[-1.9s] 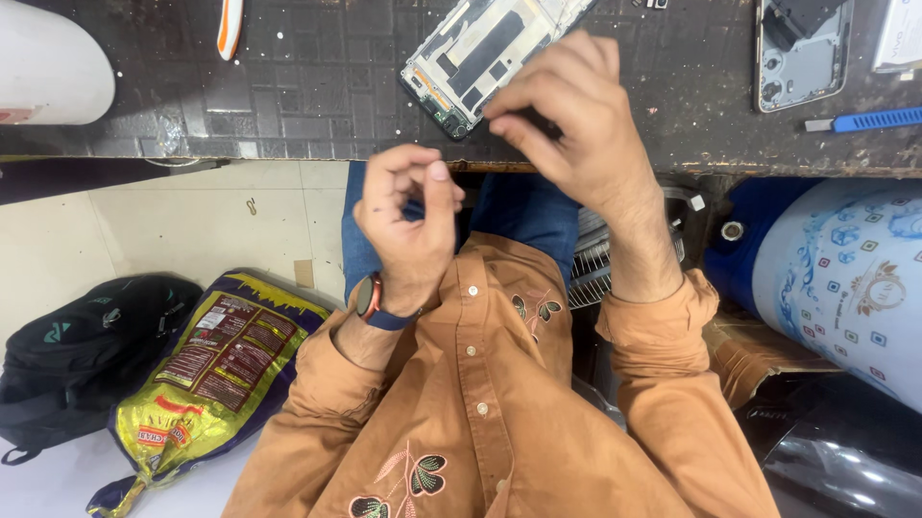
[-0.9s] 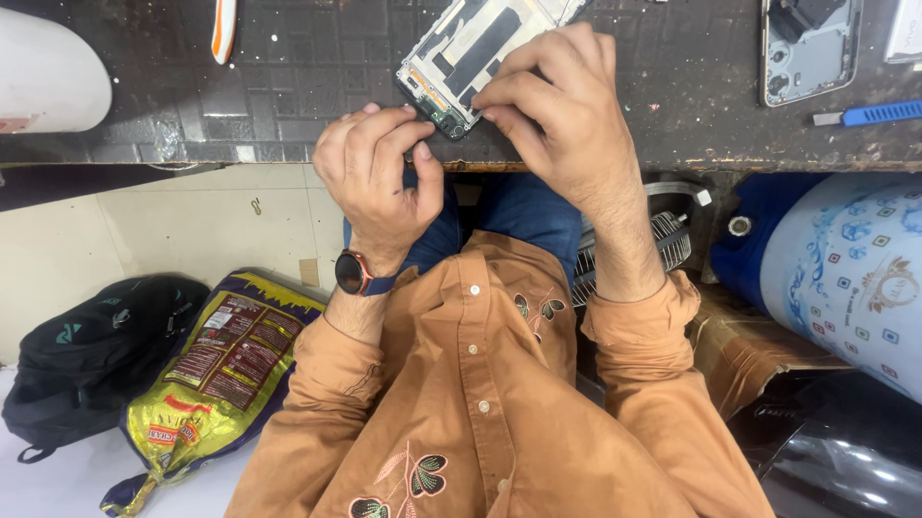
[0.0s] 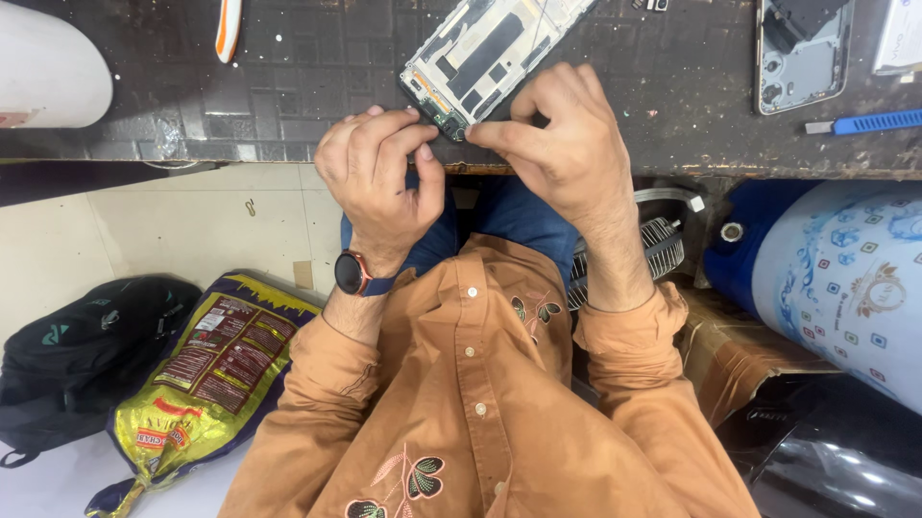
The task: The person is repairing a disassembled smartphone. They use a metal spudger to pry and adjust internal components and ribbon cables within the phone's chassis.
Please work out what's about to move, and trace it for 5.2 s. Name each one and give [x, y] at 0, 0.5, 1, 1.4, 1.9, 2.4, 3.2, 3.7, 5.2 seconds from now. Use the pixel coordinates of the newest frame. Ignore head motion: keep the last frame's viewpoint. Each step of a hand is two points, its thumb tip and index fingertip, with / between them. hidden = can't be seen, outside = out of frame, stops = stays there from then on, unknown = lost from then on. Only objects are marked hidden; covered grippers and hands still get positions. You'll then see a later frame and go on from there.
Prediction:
disassembled smartphone chassis: [490, 50] [490, 50] [496, 52] [518, 49] [520, 51] [521, 54] [520, 41] [519, 40] [517, 49]
left hand: [426, 144]/[427, 130] [425, 143]/[426, 130] [427, 142]/[424, 123] [426, 140]/[431, 108] [427, 140]/[432, 108] [429, 140]/[434, 108] [453, 119]/[447, 101] [477, 122]/[477, 106] [471, 126]/[472, 107]
right hand: [488, 140]/[475, 133] [488, 136]/[488, 120] [492, 101]/[497, 93] [499, 100]/[502, 88] [494, 106]/[497, 90] [493, 106]/[503, 97] [498, 100]/[494, 91] [510, 118]/[512, 111] [517, 120]/[513, 112]

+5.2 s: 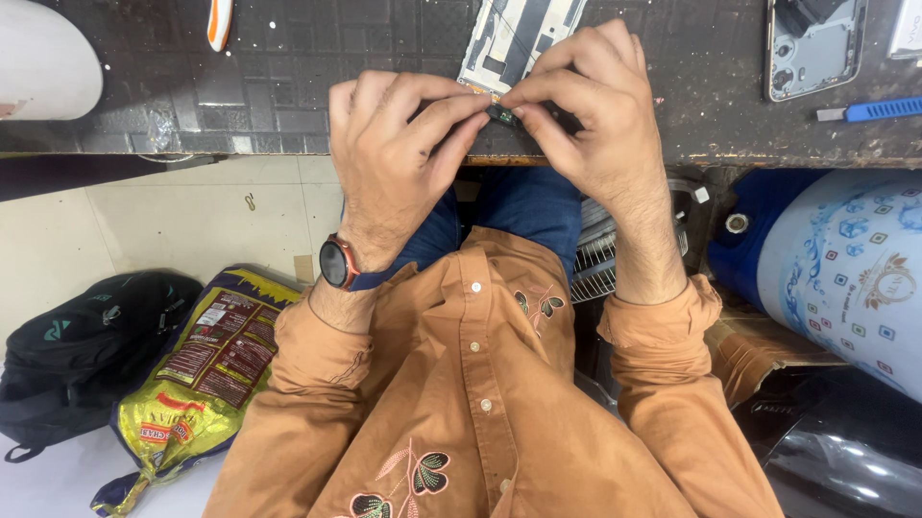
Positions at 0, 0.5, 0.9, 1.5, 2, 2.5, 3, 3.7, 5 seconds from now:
left hand: [476, 116]/[477, 96] [463, 143]/[482, 100] [468, 138]/[494, 96] [465, 133]/[488, 93] [466, 130]/[487, 93] [460, 136]/[485, 94] [461, 131]/[481, 88] [462, 141]/[486, 95] [465, 152]/[493, 98]
right hand: [523, 110]/[519, 101] [523, 111]/[516, 101] [530, 105]/[525, 99] [526, 101]/[523, 98] [524, 99]/[523, 97] [527, 98]/[524, 94] [531, 100]/[528, 97] [535, 102]/[528, 95] [558, 98]/[553, 96]

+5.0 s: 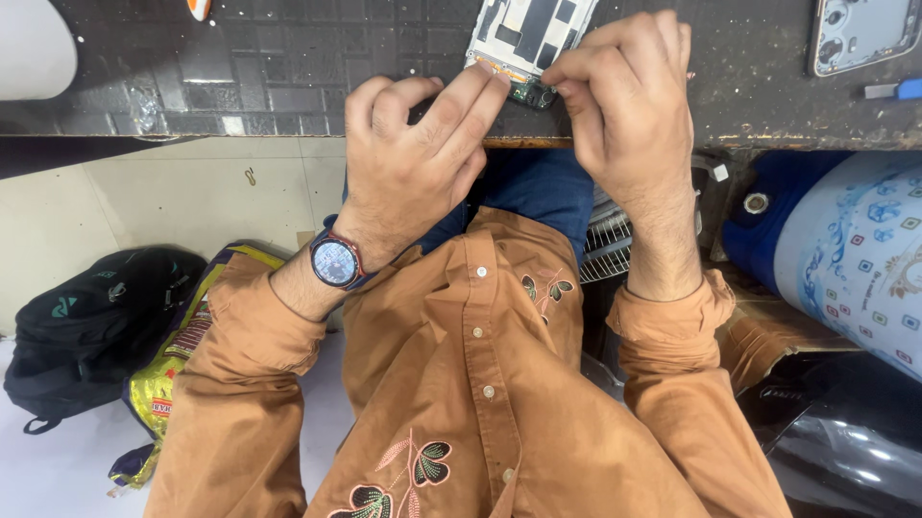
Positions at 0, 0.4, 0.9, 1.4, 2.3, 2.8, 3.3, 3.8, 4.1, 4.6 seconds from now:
left hand: [465, 139]/[495, 82] [459, 142]/[495, 82] [456, 139]/[494, 81] [456, 140]/[493, 83] [462, 135]/[502, 84] [467, 132]/[511, 86] [480, 130]/[517, 81] [468, 143]/[509, 81] [464, 141]/[511, 77] [478, 146]/[514, 89]
right hand: [568, 80]/[562, 79] [564, 85]/[555, 87] [573, 90]/[540, 89] [573, 93]/[541, 89] [562, 83]/[548, 85] [570, 74]/[560, 76] stops

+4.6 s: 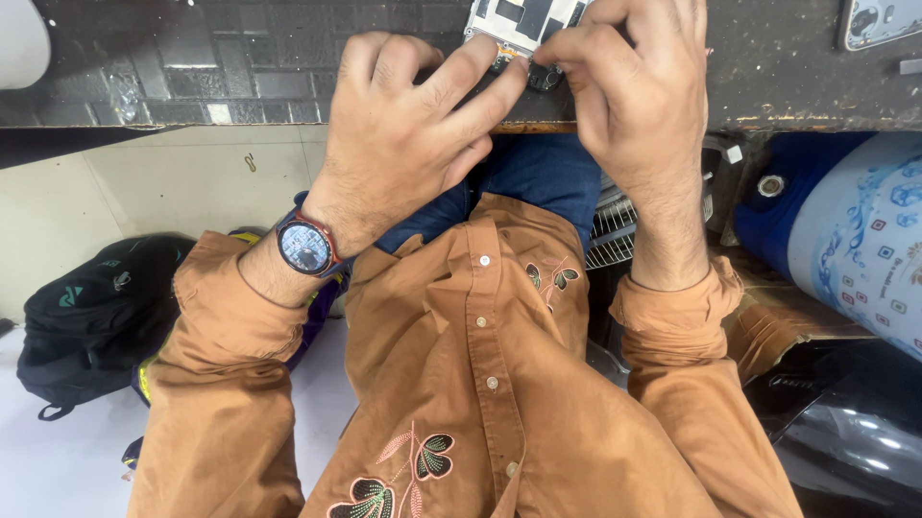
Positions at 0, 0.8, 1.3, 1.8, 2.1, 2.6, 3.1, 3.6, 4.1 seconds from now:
left hand: [475, 132]/[511, 70] [484, 121]/[518, 68] [488, 118]/[522, 67] [475, 132]/[512, 67] [480, 125]/[518, 69] [462, 139]/[513, 73] [466, 135]/[513, 70] stops
right hand: [573, 56]/[561, 58] [571, 42]/[566, 36] [570, 45]/[564, 39] [574, 47]/[565, 41] [576, 46]/[565, 38] [571, 42]/[575, 43] [570, 47]/[575, 45] [564, 49]/[568, 46] [579, 78]/[576, 66]

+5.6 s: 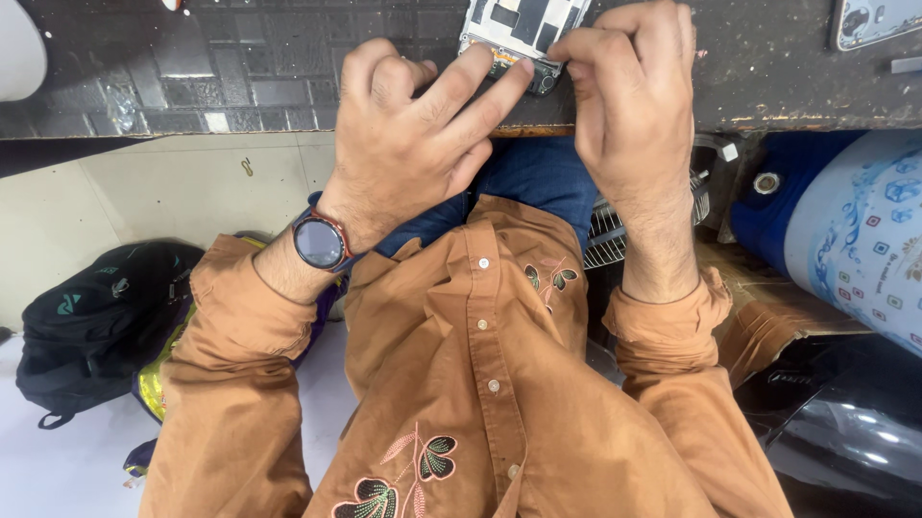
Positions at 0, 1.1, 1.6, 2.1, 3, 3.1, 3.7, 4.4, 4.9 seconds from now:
disassembled smartphone chassis: [527, 14] [528, 21] [528, 21] [528, 25] [526, 30] stops
left hand: [471, 134]/[515, 73] [472, 126]/[518, 70] [469, 135]/[516, 72] [470, 138]/[518, 72] [483, 122]/[527, 69] [483, 123]/[527, 70] [476, 123]/[533, 70] [487, 127]/[533, 74] [503, 138]/[537, 75]
right hand: [580, 56]/[569, 54] [592, 86]/[565, 76] [585, 82]/[548, 62] [596, 87]/[564, 68] [608, 86]/[578, 75] [608, 85]/[578, 77] [618, 75]/[582, 69] [616, 18]/[626, 26] unknown

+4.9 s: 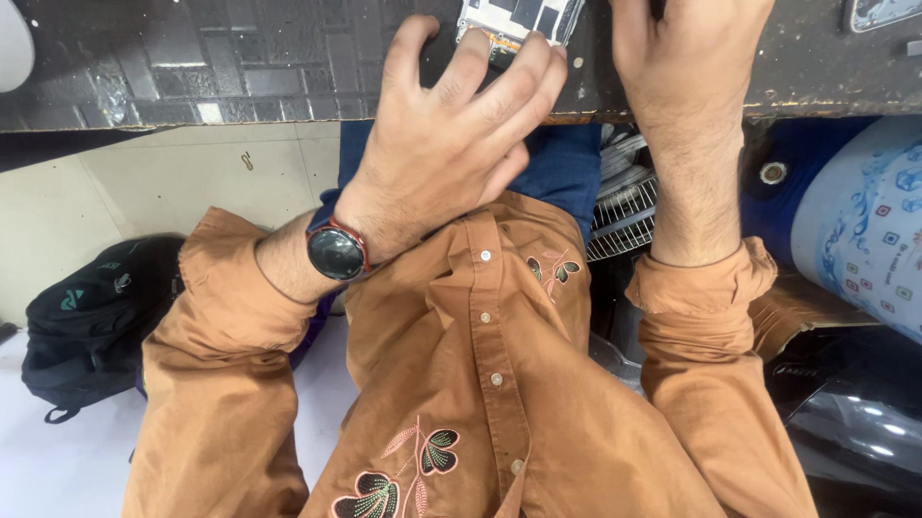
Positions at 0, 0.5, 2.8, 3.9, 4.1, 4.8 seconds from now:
disassembled smartphone chassis: [524, 10] outside outside outside outside outside
left hand: [506, 121]/[542, 54] [529, 90]/[531, 71] [499, 99]/[472, 81] [504, 92]/[500, 62] [507, 87]/[511, 54] [509, 101]/[528, 49]

